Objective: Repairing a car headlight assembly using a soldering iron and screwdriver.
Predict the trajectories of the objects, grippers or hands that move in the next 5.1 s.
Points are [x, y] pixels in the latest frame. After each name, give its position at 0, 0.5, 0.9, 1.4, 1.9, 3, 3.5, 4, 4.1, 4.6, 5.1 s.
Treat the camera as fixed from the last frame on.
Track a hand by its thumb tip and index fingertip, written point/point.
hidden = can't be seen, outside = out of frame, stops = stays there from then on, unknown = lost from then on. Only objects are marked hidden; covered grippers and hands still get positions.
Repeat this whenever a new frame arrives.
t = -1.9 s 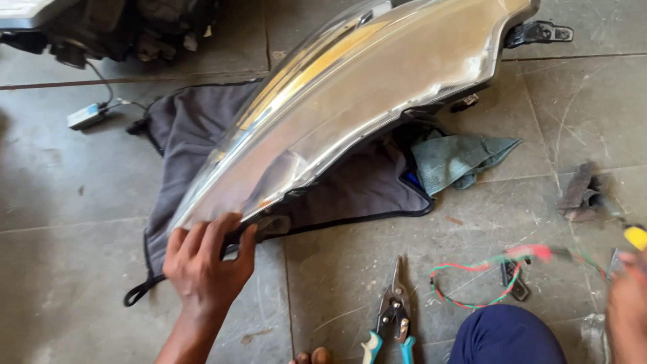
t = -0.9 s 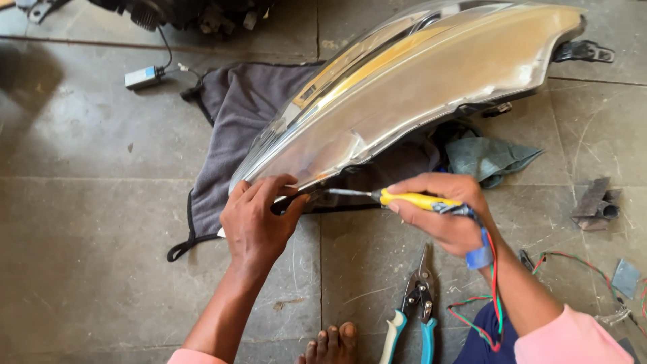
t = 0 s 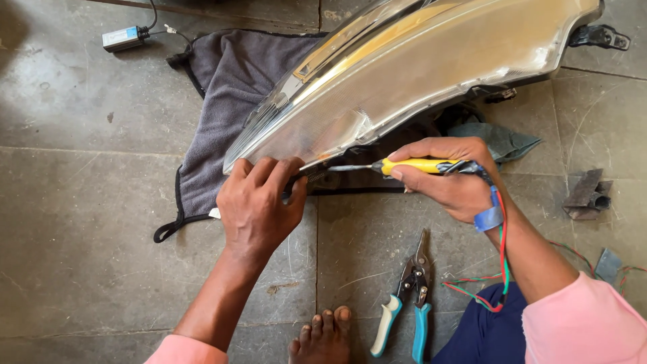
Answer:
left hand: [302, 177]/[297, 163] [305, 178]/[298, 163] [286, 180]/[267, 164] [253, 163]/[262, 172] [256, 164]/[276, 184] [256, 163]/[275, 183] [255, 162]/[273, 182] [254, 164]/[276, 187] [253, 164]/[275, 187] [247, 172]/[258, 208] [243, 174]/[256, 198]
right hand: [398, 173]/[392, 160] [396, 171]/[390, 158] [398, 171]/[391, 157] [389, 174]/[383, 169] [388, 174]/[383, 170] [384, 175]/[383, 173] [382, 173]/[382, 171] [385, 173]/[386, 170] stops

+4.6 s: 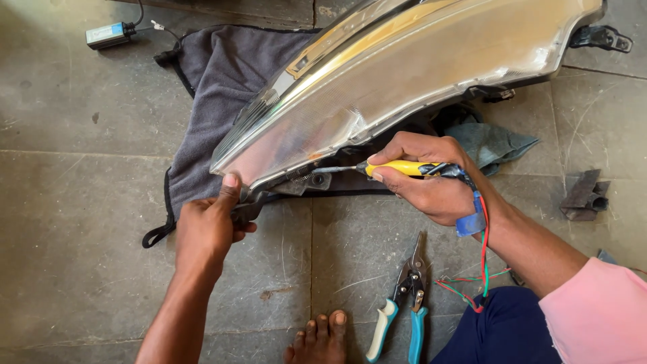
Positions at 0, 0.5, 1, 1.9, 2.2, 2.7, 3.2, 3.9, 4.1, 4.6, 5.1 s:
yellow-handled soldering iron: [382, 168] [381, 169] [378, 165] [391, 125] [390, 125] [401, 123] [396, 126] stops
car headlight assembly with yellowed lens: [402, 73] [401, 73] [402, 72] [391, 63] [388, 63] stops
left hand: [234, 173]/[247, 209] [230, 174]/[245, 199] [246, 154]/[256, 168] [249, 142]/[269, 173] [248, 140]/[268, 171] [250, 139]/[270, 174] [249, 138]/[268, 175] [247, 139]/[268, 175] [246, 139]/[266, 175] [246, 138]/[265, 174] [244, 139]/[263, 178]
right hand: [379, 175]/[376, 170] [376, 175]/[375, 170] [371, 171]/[372, 167] [382, 128]/[382, 130] [383, 125]/[384, 129] [397, 122]/[394, 123] [388, 126]/[387, 128] [386, 128]/[386, 131] [391, 127]/[390, 131] [393, 126]/[391, 130] [389, 131]/[387, 131]

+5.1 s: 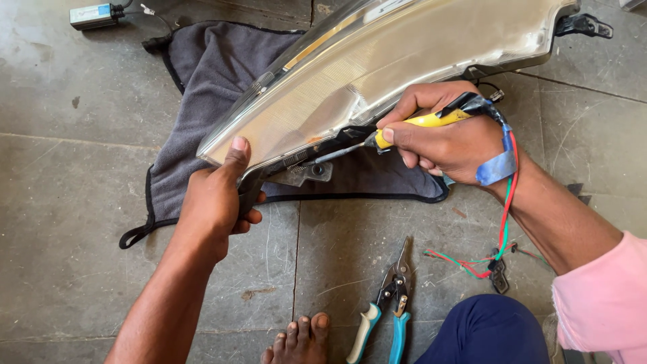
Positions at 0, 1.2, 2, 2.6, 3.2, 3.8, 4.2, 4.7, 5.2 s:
yellow-handled soldering iron: [392, 133] [384, 134] [381, 136] [379, 132] [378, 131] [375, 134] [374, 132] [391, 132] [376, 134]
right hand: [386, 134]/[384, 134] [379, 135]/[378, 134] [378, 134]/[373, 137] [372, 133]/[370, 133] [371, 132]/[369, 132] [367, 135]/[367, 135] [367, 134]/[366, 135] [390, 130]/[383, 131] [374, 136]/[368, 134]

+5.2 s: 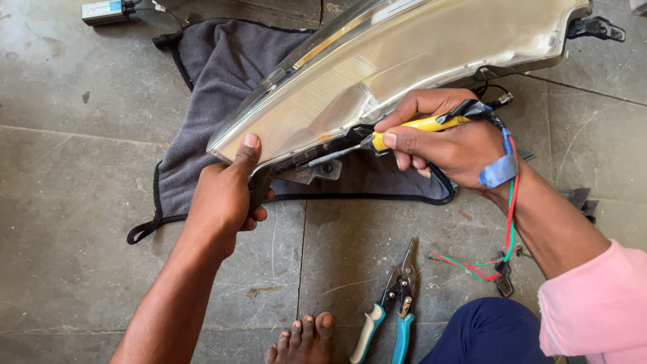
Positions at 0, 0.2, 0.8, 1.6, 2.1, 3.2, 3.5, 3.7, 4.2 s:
yellow-handled soldering iron: [390, 135] [391, 136] [387, 136] [381, 139] [379, 138] [380, 138] [400, 138] [398, 155] [397, 160]
right hand: [389, 137]/[382, 135] [391, 136]/[384, 136] [385, 135]/[379, 135] [374, 141]/[373, 141] [370, 143]/[372, 141] [372, 142]/[372, 140] [398, 140]/[391, 140] [401, 155]/[394, 153] [397, 165]/[392, 162]

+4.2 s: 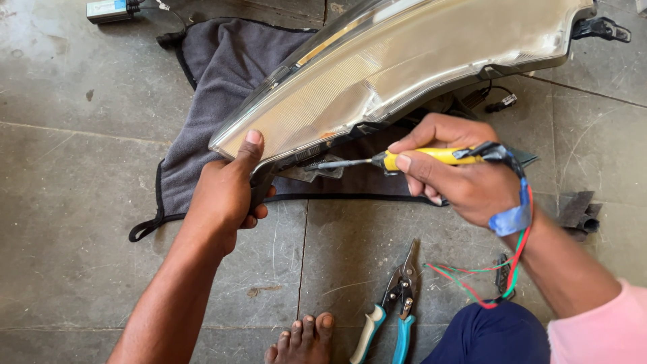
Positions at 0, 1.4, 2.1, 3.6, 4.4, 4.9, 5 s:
yellow-handled soldering iron: [401, 159] [392, 162] [402, 166] [393, 157] [393, 145] stops
right hand: [401, 163]/[396, 160] [387, 152]/[387, 162] [399, 162]/[398, 166] [391, 153]/[391, 158] [389, 144]/[387, 143] [386, 140]/[384, 140] [387, 139]/[385, 140]

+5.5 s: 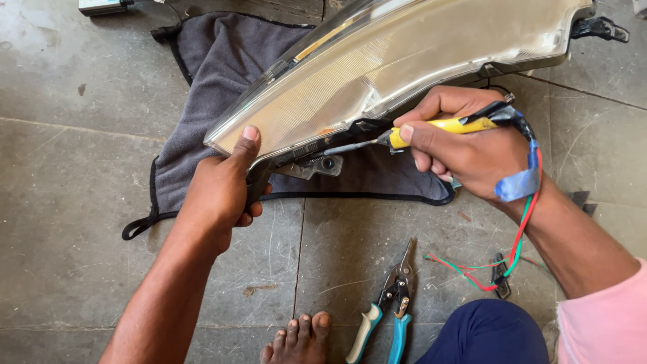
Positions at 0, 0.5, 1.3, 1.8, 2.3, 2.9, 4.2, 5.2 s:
yellow-handled soldering iron: [406, 134] [393, 135] [410, 141] [410, 144] [404, 145] [402, 149] [415, 177] [410, 131]
right hand: [405, 130]/[402, 135] [390, 131]/[387, 136] [409, 135]/[406, 143] [411, 134]/[406, 142] [399, 137]/[401, 147] [399, 140]/[398, 149] [416, 180]/[412, 175] [405, 129]/[404, 134]

